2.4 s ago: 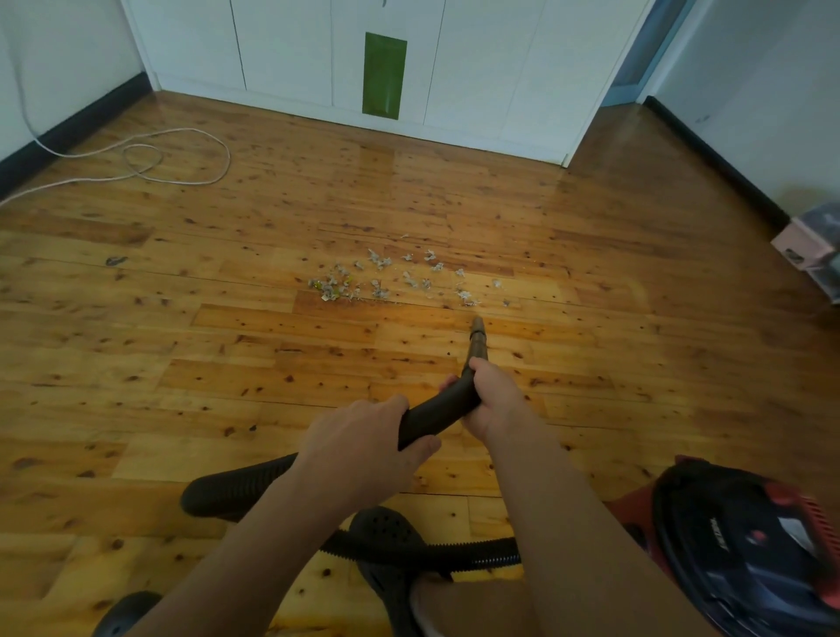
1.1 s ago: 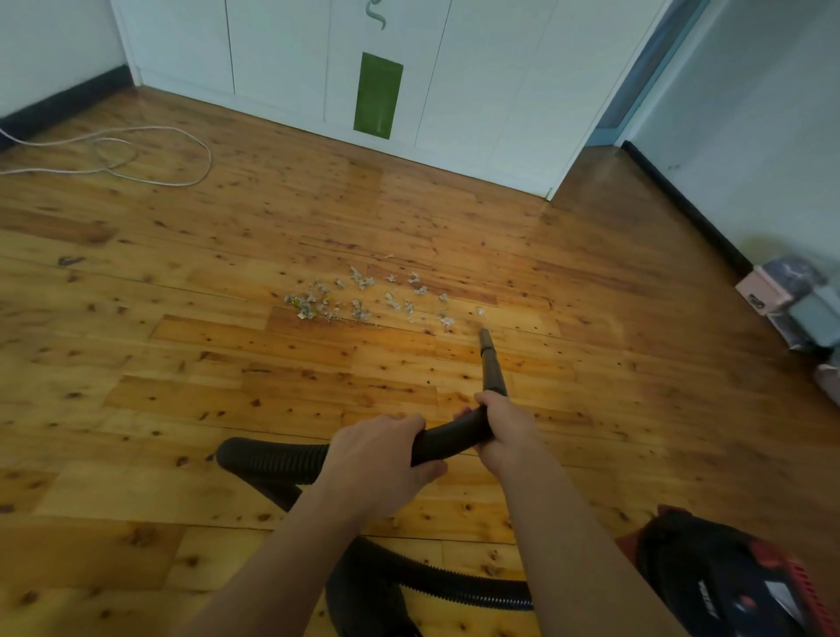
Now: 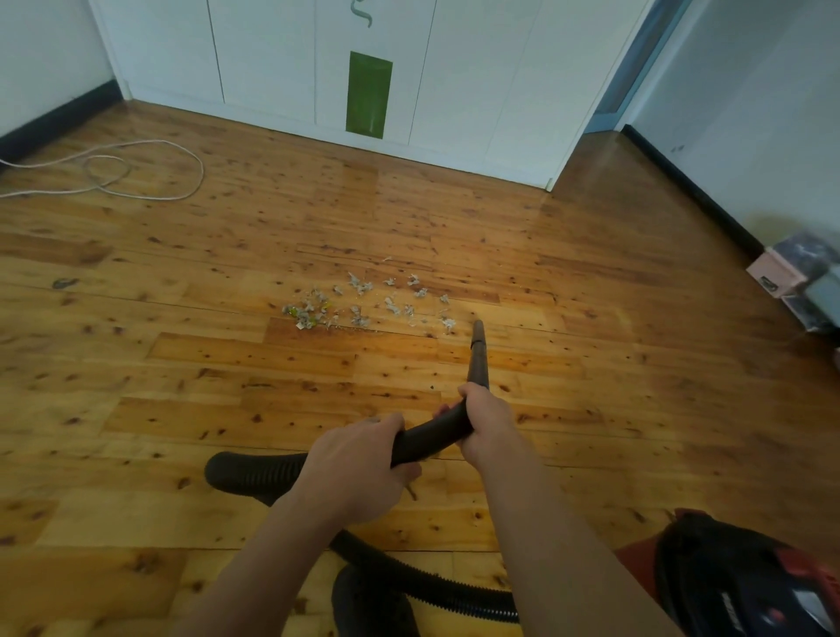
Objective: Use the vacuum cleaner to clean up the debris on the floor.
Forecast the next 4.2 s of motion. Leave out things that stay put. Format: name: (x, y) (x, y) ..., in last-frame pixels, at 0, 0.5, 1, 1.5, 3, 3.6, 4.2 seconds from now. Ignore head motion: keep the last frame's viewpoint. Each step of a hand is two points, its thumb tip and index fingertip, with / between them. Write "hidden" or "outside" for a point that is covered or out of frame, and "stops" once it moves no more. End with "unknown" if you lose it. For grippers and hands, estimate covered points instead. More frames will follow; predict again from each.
black vacuum hose with wand and nozzle: (437, 432) (426, 457) (390, 463) (377, 458) (268, 470) (257, 459) (205, 469)
left hand: (424, 457)/(411, 433) (432, 489)/(409, 461) (389, 494)/(360, 488) (390, 479)/(356, 473) (269, 487)/(247, 465) (258, 472)/(235, 446) (200, 478)/(175, 457)
right hand: (452, 394)/(460, 399) (440, 405)/(445, 413) (405, 412)/(409, 420) (384, 407)/(387, 415) (277, 416)/(284, 424) (263, 405)/(267, 414) (214, 408)/(219, 417)

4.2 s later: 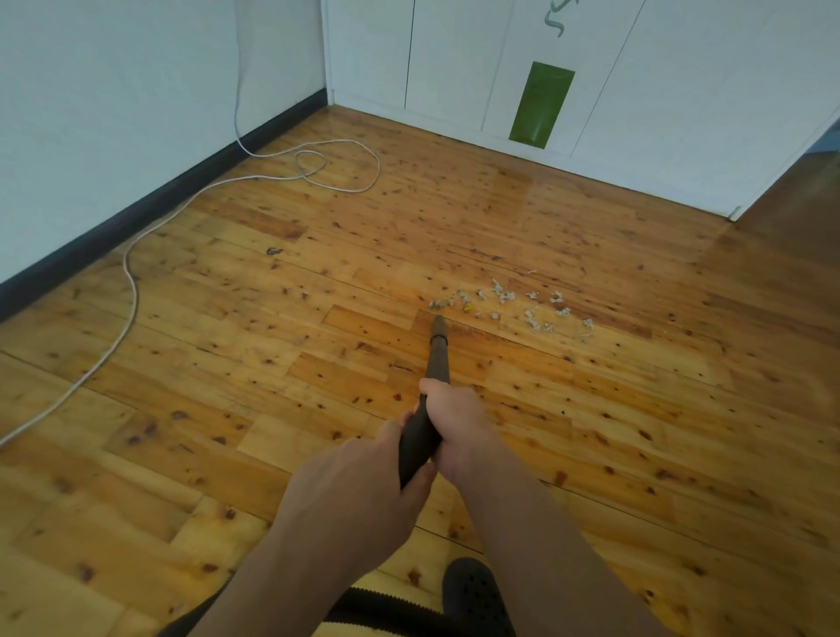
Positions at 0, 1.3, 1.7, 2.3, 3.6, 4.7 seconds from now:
black vacuum hose with wand and nozzle: (419, 439) (370, 430) (354, 425) (361, 416) (418, 414) (483, 425)
left hand: (439, 449)/(411, 424) (386, 442)/(355, 438) (364, 435)/(336, 431) (373, 428)/(342, 423) (438, 430)/(404, 415) (507, 450)/(474, 439)
right hand: (420, 388)/(418, 395) (368, 381)/(369, 390) (351, 376)/(355, 381) (360, 369)/(367, 378) (421, 373)/(424, 380) (489, 389)/(487, 393)

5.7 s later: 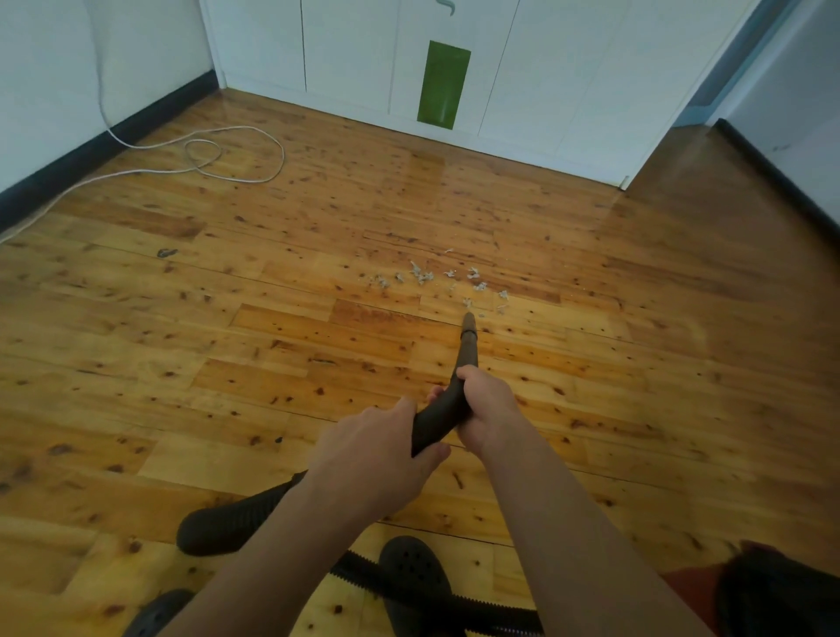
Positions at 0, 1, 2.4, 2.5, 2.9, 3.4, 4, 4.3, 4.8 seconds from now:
black vacuum hose with wand and nozzle: (441, 412) (484, 427) (560, 359) (566, 360) (568, 355) (568, 342) (648, 257) (646, 242) (623, 199)
left hand: (452, 437)/(420, 427) (470, 452)/(458, 436) (553, 367)/(542, 349) (561, 368)/(549, 351) (563, 363)/(553, 348) (583, 344)/(556, 335) (673, 247)/(643, 246) (667, 227)/(634, 231) (639, 183)/(614, 195)
right hand: (453, 376)/(453, 381) (510, 379)/(516, 388) (573, 340)/(573, 348) (581, 340)/(579, 347) (585, 336)/(583, 343) (574, 325)/(570, 333) (658, 246)/(650, 258) (653, 233)/(645, 242) (625, 195)/(621, 196)

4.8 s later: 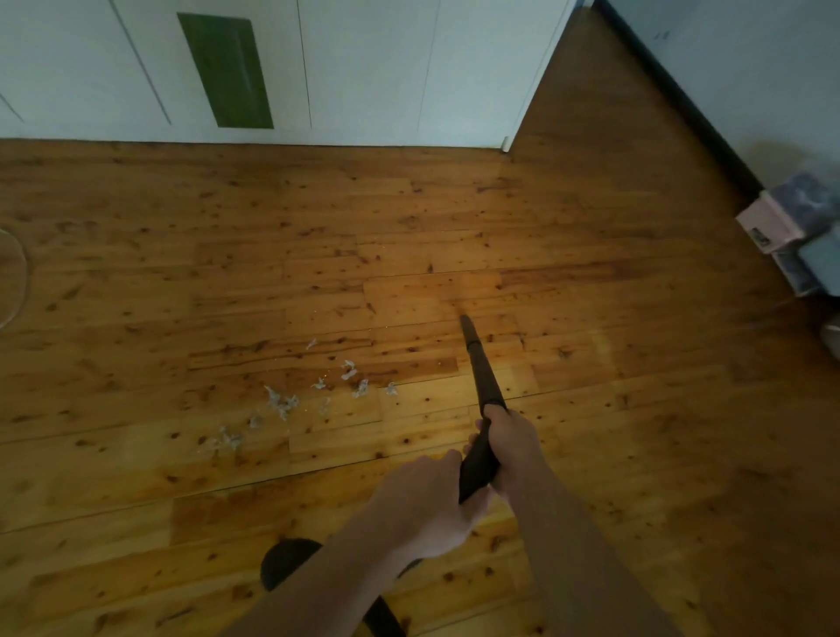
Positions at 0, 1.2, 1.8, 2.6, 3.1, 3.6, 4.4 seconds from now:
black vacuum hose with wand and nozzle: (478, 462) (480, 469) (527, 414) (511, 368) (504, 351) (495, 354) (446, 373)
left hand: (491, 488)/(463, 479) (503, 486)/(479, 494) (554, 425)/(524, 433) (534, 369)/(512, 381) (527, 352)/(505, 363) (511, 361)/(487, 376) (461, 383)/(433, 407)
right hand: (484, 411)/(479, 414) (472, 421)/(466, 420) (520, 379)/(514, 379) (510, 327)/(511, 332) (500, 318)/(507, 311) (492, 311)/(481, 325) (436, 336)/(430, 349)

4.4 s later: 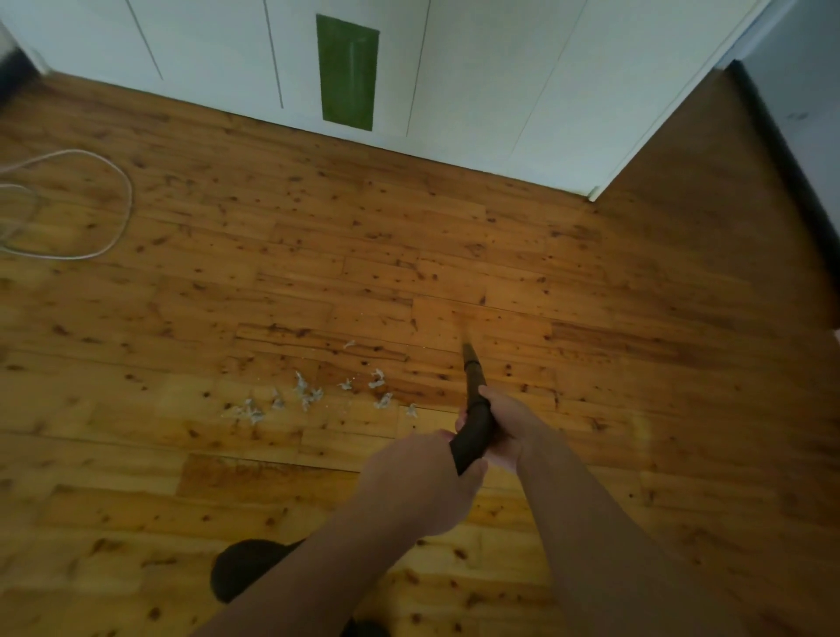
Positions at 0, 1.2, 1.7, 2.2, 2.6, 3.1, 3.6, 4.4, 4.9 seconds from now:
black vacuum hose with wand and nozzle: (472, 436) (352, 474) (342, 523) (331, 580) (300, 603) (335, 627) outside outside outside
left hand: (485, 460)/(451, 477) (353, 508)/(316, 521) (328, 571)/(291, 585) outside/(309, 571) outside/(275, 596) outside outside outside outside
right hand: (472, 389)/(462, 400) (358, 411)/(347, 430) (365, 457)/(358, 471) (355, 507)/(336, 525) (328, 530)/(308, 550) (358, 556)/(354, 561) (441, 581)/(423, 583) outside outside

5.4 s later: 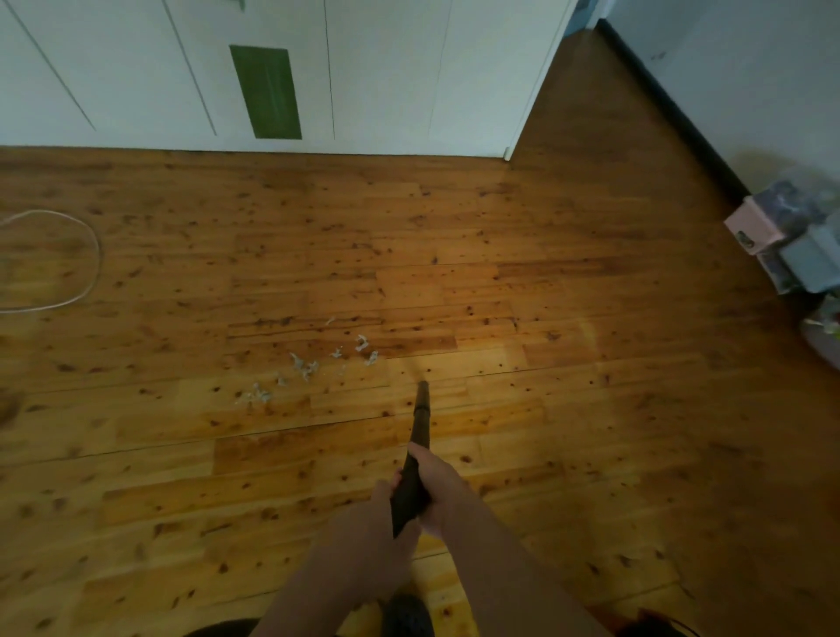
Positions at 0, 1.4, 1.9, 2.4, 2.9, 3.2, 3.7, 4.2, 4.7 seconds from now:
black vacuum hose with wand and nozzle: (409, 494) (293, 531) (281, 519) (293, 514) (263, 540) (238, 563) (187, 588) (134, 614) (92, 633)
left hand: (419, 513)/(401, 494) (284, 559)/(274, 549) (272, 546)/(264, 531) (285, 540)/(275, 520) (260, 573)/(246, 564) (233, 588)/(221, 590) (179, 611)/outside (122, 636)/outside outside
right hand: (402, 448)/(394, 463) (289, 483)/(285, 505) (274, 474)/(272, 496) (287, 469)/(284, 490) (258, 498)/(260, 514) (236, 521)/(237, 541) (193, 545)/(198, 561) (136, 572)/(152, 581) (89, 590)/(118, 598)

